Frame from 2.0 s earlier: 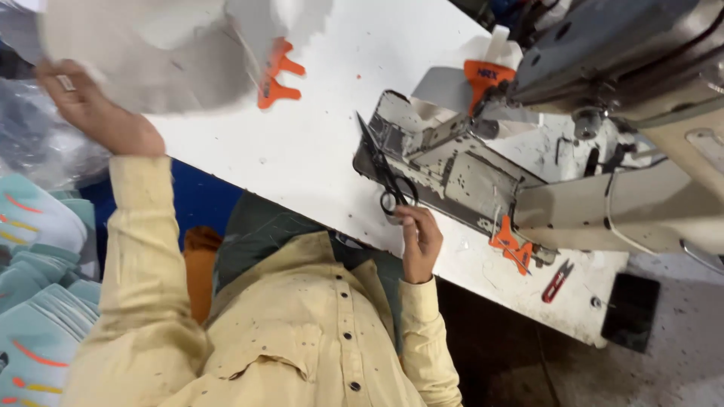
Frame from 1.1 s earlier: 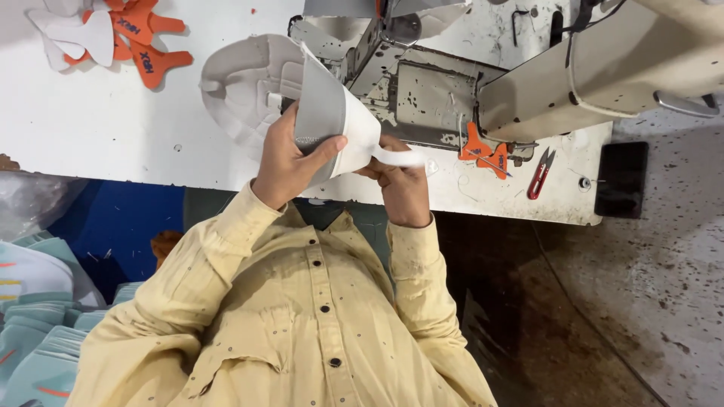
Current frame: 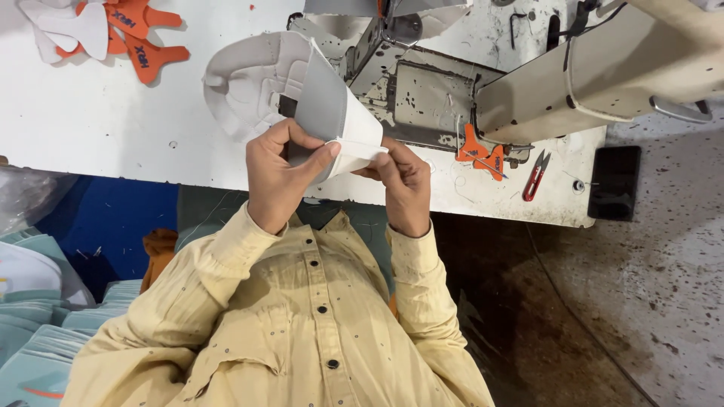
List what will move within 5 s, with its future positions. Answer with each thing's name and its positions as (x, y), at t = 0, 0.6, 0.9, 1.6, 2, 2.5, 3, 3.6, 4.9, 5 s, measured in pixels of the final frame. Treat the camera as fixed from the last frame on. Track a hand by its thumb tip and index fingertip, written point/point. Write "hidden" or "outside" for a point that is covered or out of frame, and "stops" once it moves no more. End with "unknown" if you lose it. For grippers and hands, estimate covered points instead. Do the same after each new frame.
grey and white shoe upper: (300, 102) (300, 101) (300, 100) (302, 119) (301, 112) (305, 105) (307, 95) stops
orange HRX heel tab: (149, 59) (149, 59) (149, 59) (149, 59) (152, 69) (258, 130) (335, 142) (337, 134) stops
left hand: (336, 147)/(318, 152) (336, 148)/(312, 152) (334, 144)/(302, 153) (183, 76)/(145, 60) (153, 80)/(133, 75) (256, 140)/(256, 105) (330, 141)/(323, 131) (337, 130)/(328, 124) (338, 137)/(328, 125) (338, 139)/(327, 120)
right hand: (382, 152)/(366, 140) (377, 153)/(364, 143) (394, 151)/(365, 141) (366, 152)/(366, 148) (369, 146)/(369, 142) (365, 141)/(363, 136) (364, 141)/(363, 135) (364, 140)/(363, 133) (353, 143)/(359, 138) (356, 143)/(362, 140)

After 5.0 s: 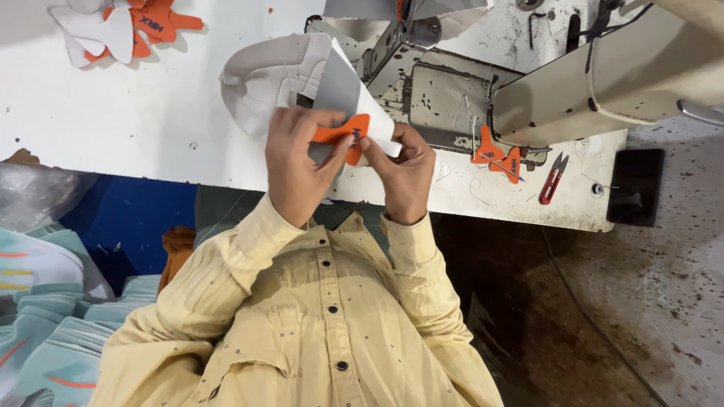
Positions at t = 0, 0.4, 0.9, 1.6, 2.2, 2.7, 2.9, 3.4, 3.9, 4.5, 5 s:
grey and white shoe upper: (312, 90) (312, 109) (286, 111) (413, 164) (399, 51) (397, 45) (392, 41) (402, 35) (394, 27) (385, 30) (375, 29)
orange HRX heel tab: (348, 136) (358, 149) (311, 157) (397, 170) (386, 51) (381, 48) (378, 39) (389, 32) (383, 2) outside outside
left hand: (345, 138)/(335, 119) (356, 165)/(340, 134) (316, 156)/(293, 137) (398, 184)/(391, 134) (385, 60)/outside (381, 48)/outside (362, 40)/outside (378, 24)/outside outside outside outside
right hand: (364, 141)/(371, 138) (370, 151)/(379, 128) (378, 168)/(362, 141) (449, 209)/(420, 156) (444, 88)/(411, 27) (431, 88)/(407, 28) (432, 94)/(421, 29) (444, 85)/(422, 42) (401, 91)/(405, 21) (394, 75)/(402, 17) (444, 54)/(414, 17)

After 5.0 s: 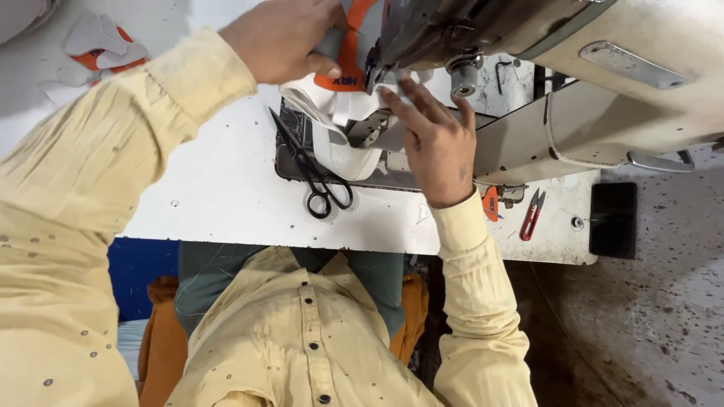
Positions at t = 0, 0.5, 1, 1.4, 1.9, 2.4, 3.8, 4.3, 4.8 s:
black scissors: (305, 165) (305, 165) (305, 165) (305, 165) (305, 165) (288, 228) (301, 188) (310, 191) (309, 203)
grey and white shoe upper with orange tab: (354, 41) (354, 41) (305, 31) (266, 67) (266, 67) (266, 67) (264, 89) (203, 44) hidden
grey and white shoe upper: (351, 102) (349, 103) (341, 116) (351, 114) (355, 111) (353, 111) (358, 121) (358, 121) (348, 113)
orange HRX heel tab: (343, 72) (342, 75) (343, 93) (343, 103) (348, 92) (342, 91) (346, 99) (346, 99) (339, 92)
left hand: (336, 76)/(340, 33) (337, 79)/(326, 32) (341, 109)/(319, 57) (347, 122)/(320, 97) (353, 104)/(320, 87) (350, 108)/(313, 95) (266, 129)/(252, 130) (244, 101)/(181, 54) (346, 104)/(347, 82)
right hand: (414, 120)/(384, 92) (418, 117)/(385, 89) (426, 87)/(406, 69) (401, 54)/(394, 36) (385, 55)/(382, 42) (303, 216)/(310, 194) (302, 197)/(312, 190) (307, 211)/(319, 194) (364, 175)/(366, 153)

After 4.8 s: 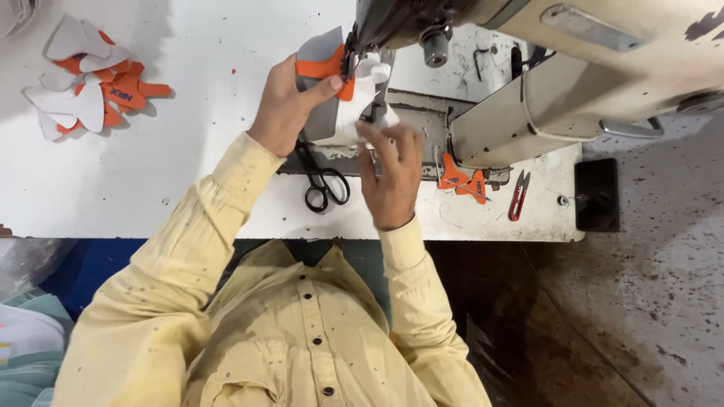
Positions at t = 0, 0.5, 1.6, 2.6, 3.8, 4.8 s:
orange HRX heel tab: (333, 70) (328, 62) (328, 46) (325, 99) (340, 72) (336, 51)
left hand: (339, 81)/(339, 61) (338, 69)/(330, 49) (288, 44)/(282, 19) (315, 140)/(316, 116) (320, 109)/(329, 78) (285, 93)/(271, 44)
right hand: (361, 151)/(362, 128) (357, 144)/(351, 116) (371, 129)/(358, 93) (382, 121)/(360, 99) (386, 89)/(373, 75) (551, 158)/(614, 136)

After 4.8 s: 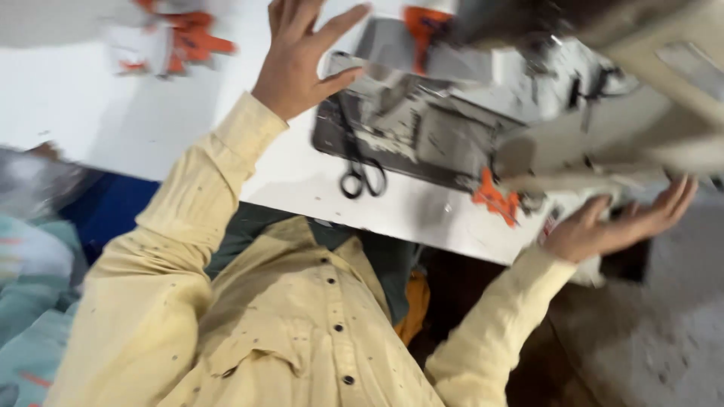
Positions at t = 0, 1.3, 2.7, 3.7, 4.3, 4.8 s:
grey and white shoe upper: hidden (336, 149) (339, 137) stops
orange HRX heel tab: (147, 45) (147, 45) (147, 45) (147, 45) (147, 45) (162, 49)
left hand: (354, 68)/(360, 15) (329, 175)/(331, 158) (361, 185)/(346, 185) (361, 183)/(340, 183) (367, 181)/(346, 181) (182, 62)/(168, 57)
right hand: (601, 189)/(673, 180) (390, 194)/(397, 187) (403, 190)/(389, 180) (398, 188)/(382, 189) (384, 188)/(384, 182) (391, 184)/(390, 177)

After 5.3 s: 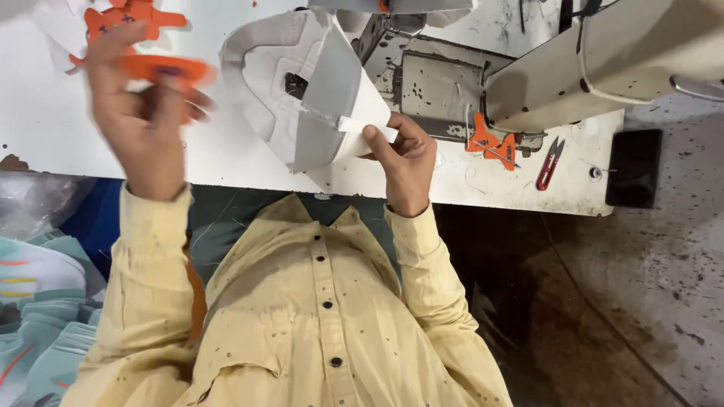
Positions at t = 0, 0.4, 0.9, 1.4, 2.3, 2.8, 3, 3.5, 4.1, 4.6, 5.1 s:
grey and white shoe upper: (308, 90) (311, 81) (310, 81) (309, 82) (307, 87) (299, 93) (309, 130) (393, 180) (380, 66) (382, 36) (377, 24)
orange HRX heel tab: (172, 74) (339, 129) (340, 118) (340, 120) (342, 129) (308, 139) (296, 175) (376, 178) (374, 45) (375, 15) outside
left hand: (172, 76)/(144, 24) (335, 127)/(331, 109) (340, 118)/(332, 108) (341, 117)/(330, 109) (336, 147)/(287, 98) (323, 140)/(307, 116) (319, 182)/(322, 121) (373, 198)/(370, 135) (368, 70)/outside (362, 33)/outside (370, 4)/outside
right hand: (370, 127)/(370, 119) (370, 127)/(369, 117) (366, 125)/(366, 115) (365, 127)/(365, 118) (363, 129)/(371, 123) (358, 158)/(358, 137) (378, 158)/(389, 135) (428, 210)/(389, 161) (428, 91)/(389, 30) (431, 69)/(403, 19) (413, 72)/(399, 20)

